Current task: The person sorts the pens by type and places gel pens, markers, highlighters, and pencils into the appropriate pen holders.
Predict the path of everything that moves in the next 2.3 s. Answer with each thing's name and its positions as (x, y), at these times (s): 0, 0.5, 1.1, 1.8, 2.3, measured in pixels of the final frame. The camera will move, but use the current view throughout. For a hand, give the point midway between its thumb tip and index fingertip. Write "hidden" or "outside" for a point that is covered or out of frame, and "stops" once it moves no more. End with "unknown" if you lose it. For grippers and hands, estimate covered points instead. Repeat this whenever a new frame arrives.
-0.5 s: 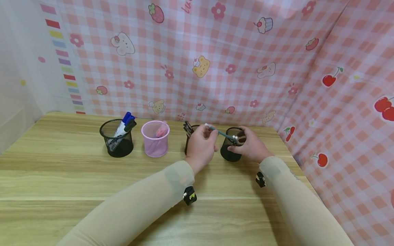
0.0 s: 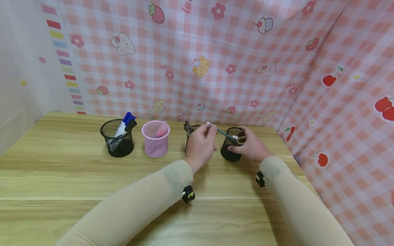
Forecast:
green pencil with white eraser tip: (224, 135) (233, 142) hidden hidden hidden
left hand: (215, 126) (217, 127) (219, 131) (210, 140) (196, 147)

